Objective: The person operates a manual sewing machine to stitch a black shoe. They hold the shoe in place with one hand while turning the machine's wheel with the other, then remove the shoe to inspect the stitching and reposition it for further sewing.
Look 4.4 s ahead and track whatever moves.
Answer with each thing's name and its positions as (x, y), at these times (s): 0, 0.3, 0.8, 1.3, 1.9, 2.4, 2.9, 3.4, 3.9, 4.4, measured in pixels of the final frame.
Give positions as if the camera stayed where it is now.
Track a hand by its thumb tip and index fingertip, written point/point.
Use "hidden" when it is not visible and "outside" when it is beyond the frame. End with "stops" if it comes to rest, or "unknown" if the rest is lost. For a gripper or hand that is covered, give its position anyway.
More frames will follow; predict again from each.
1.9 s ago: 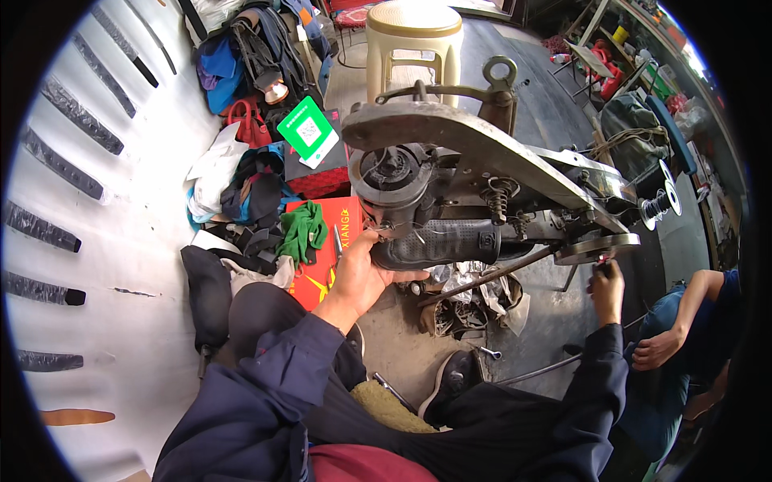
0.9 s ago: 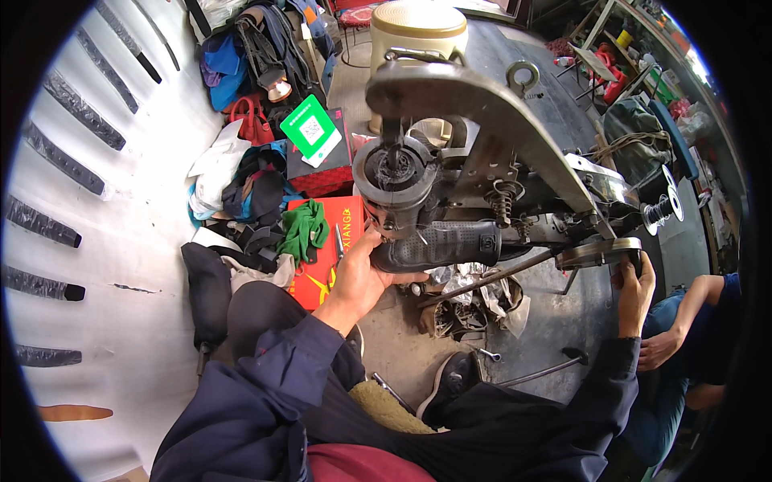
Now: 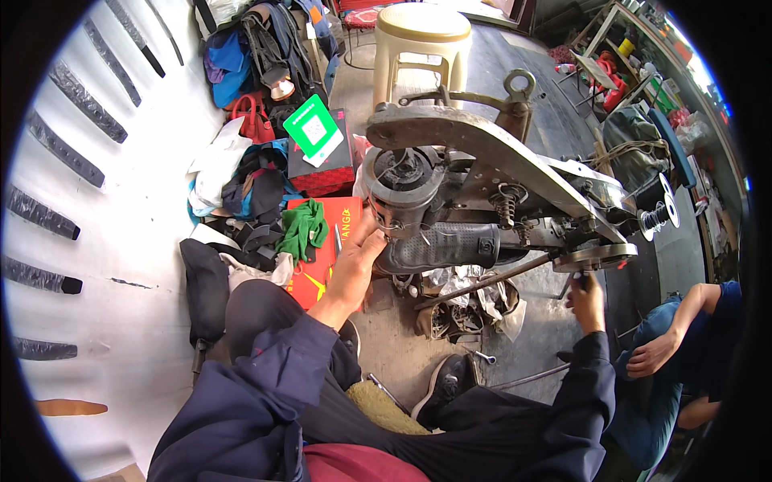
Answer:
large black-handled scissors: hidden hidden hidden hidden hidden hidden (399, 366) (396, 337) stops
left hand: (383, 230)/(394, 209) (360, 228)/(369, 212) (378, 235)/(379, 189) (392, 269)/(392, 215) (390, 274)/(390, 230) (391, 276)/(389, 235) (391, 271)/(395, 222) (392, 269)/(395, 226) stops
right hand: (575, 278)/(575, 278) (549, 278)/(549, 280) (549, 278)/(548, 281) (502, 315)/(510, 324) (347, 329)/(352, 305) (352, 318)/(361, 306) (371, 377)/(388, 351) (418, 347)/(368, 361) (426, 338)/(373, 357) (417, 339)/(370, 354)

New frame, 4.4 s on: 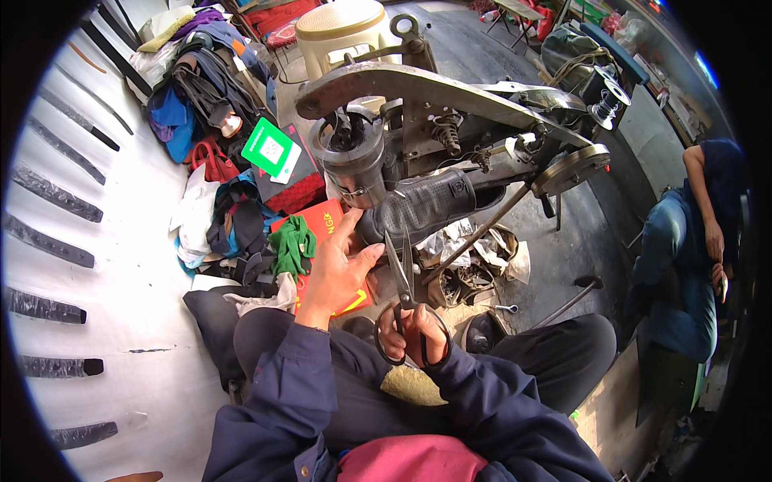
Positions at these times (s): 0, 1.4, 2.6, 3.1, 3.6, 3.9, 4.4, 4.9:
large black-handled scissors: (408, 302) (420, 319) (419, 318) (412, 311) (411, 300) (407, 299) (400, 297) (382, 324)
left hand: (380, 245)/(372, 210) (377, 226)/(370, 224) (360, 225)/(365, 216) (376, 230)/(378, 220) (370, 221)/(367, 217) (371, 221)/(368, 217) (367, 228)/(369, 223) (331, 293)/(329, 292)
right hand: (427, 303)/(389, 334) (420, 337)/(410, 348) (432, 323)/(403, 350) (436, 307)/(396, 347) (438, 290)/(397, 339) (431, 289)/(394, 337) (414, 298)/(387, 330) (367, 342)/(389, 330)

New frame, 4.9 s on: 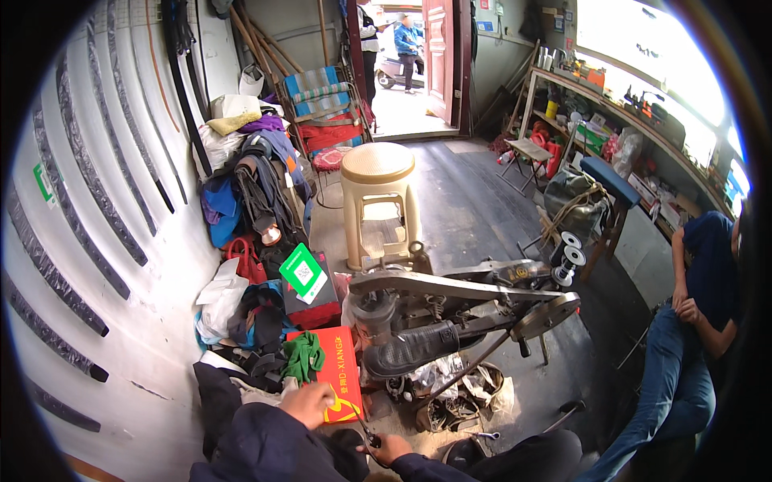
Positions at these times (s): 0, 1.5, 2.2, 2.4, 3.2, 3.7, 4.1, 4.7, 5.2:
left hand: (333, 401)/(330, 399) (351, 359)/(349, 345) (372, 346)/(357, 313) (399, 365)/(373, 327) (401, 370)/(375, 331) (398, 370)/(368, 330) (397, 369)/(377, 331) (395, 368)/(380, 329) (397, 367)/(385, 324)
right hand: (354, 448)/(375, 443) (527, 357)/(535, 351) (521, 343)/(522, 347) (520, 342)/(523, 349) (554, 331)/(554, 334) (570, 312)/(571, 318) (547, 322)/(547, 330) (556, 316)/(554, 323) (527, 340)/(531, 344)

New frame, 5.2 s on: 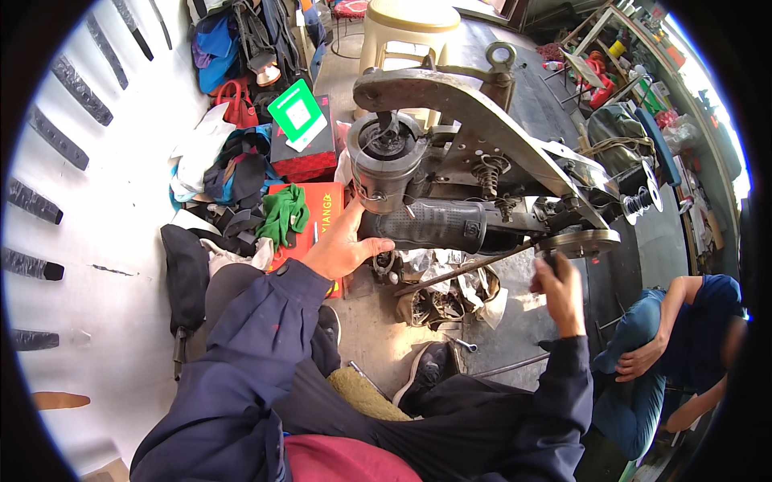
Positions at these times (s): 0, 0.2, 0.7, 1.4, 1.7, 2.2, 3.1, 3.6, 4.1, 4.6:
left hand: (394, 248)/(389, 188) (394, 248)/(389, 188) (359, 187)/(368, 170) (368, 224)/(368, 196) (366, 224)/(366, 198) (364, 219)/(369, 198) (363, 213)/(380, 203) (364, 212)/(380, 203) (364, 211)/(379, 200) (373, 211)/(360, 172)
right hand: (547, 261)/(547, 267) (605, 248)/(600, 256) (536, 265)/(537, 269) (549, 256)/(547, 262) (594, 252)/(592, 260) (602, 249)/(597, 256) (548, 263)/(549, 267) (564, 262)/(566, 266) (598, 253)/(596, 258) (532, 264)/(532, 261)

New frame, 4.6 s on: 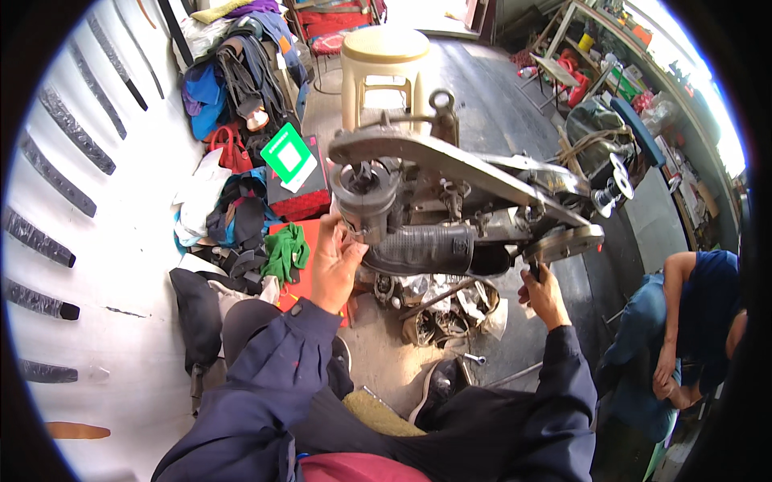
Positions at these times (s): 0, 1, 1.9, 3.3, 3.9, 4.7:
left hand: (366, 242)/(350, 208) (359, 244)/(372, 240) (359, 240)/(369, 228) (350, 234)/(353, 224) (360, 250)/(365, 231) (360, 245)/(370, 235)
right hand: (525, 271)/(526, 269) (531, 269)/(533, 274) (582, 247)/(580, 252) (524, 277)/(527, 268) (525, 276)/(527, 274) (543, 269)/(543, 273)

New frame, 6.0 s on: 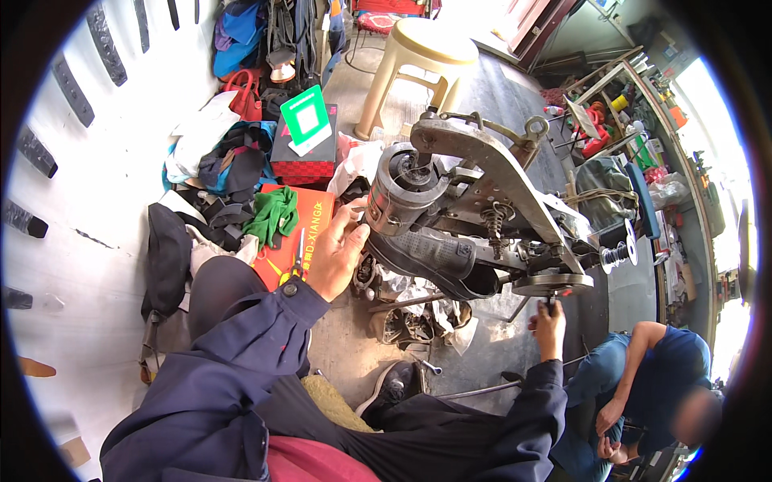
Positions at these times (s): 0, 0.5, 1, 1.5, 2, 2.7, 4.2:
left hand: (366, 226)/(369, 206) (357, 215)/(357, 214) (384, 255)/(376, 206) (381, 248)/(376, 212) (380, 245)/(378, 211) (369, 237)/(367, 202) (382, 248)/(375, 210)
right hand: (540, 302)/(539, 304) (510, 300)/(509, 304) (559, 292)/(554, 295) (512, 302)/(511, 304) (532, 303)/(533, 306) (516, 302)/(515, 303) (541, 294)/(536, 301)

